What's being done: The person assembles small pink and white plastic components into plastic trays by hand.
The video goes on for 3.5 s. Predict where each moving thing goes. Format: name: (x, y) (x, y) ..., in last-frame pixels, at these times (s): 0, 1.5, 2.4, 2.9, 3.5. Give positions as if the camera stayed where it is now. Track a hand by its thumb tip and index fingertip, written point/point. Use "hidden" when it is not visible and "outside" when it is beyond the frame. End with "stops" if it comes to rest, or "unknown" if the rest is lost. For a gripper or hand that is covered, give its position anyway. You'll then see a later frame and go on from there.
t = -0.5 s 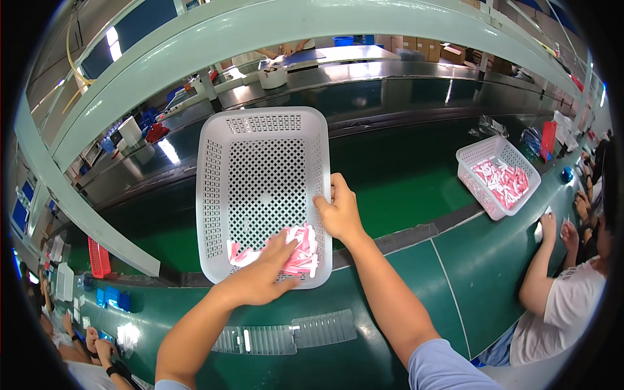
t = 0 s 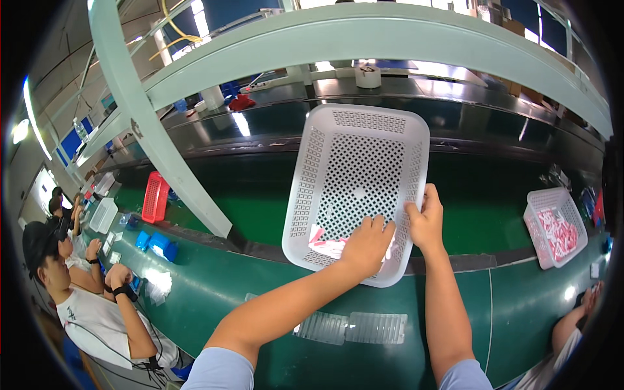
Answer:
white perforated plastic basket: (358, 191) (354, 192) (353, 195) (353, 201) (357, 219)
handful of pink and white plastic components: (383, 246) (385, 243) (368, 234) (344, 217) (348, 228)
left hand: (378, 253)/(386, 225) (390, 251)/(391, 232) (381, 238)/(377, 224) (362, 209)/(357, 217) (366, 224)/(365, 231)
right hand: (410, 202)/(414, 193) (411, 200)/(414, 189) (405, 201)/(409, 190) (404, 203)/(410, 193) (368, 212)/(364, 196)

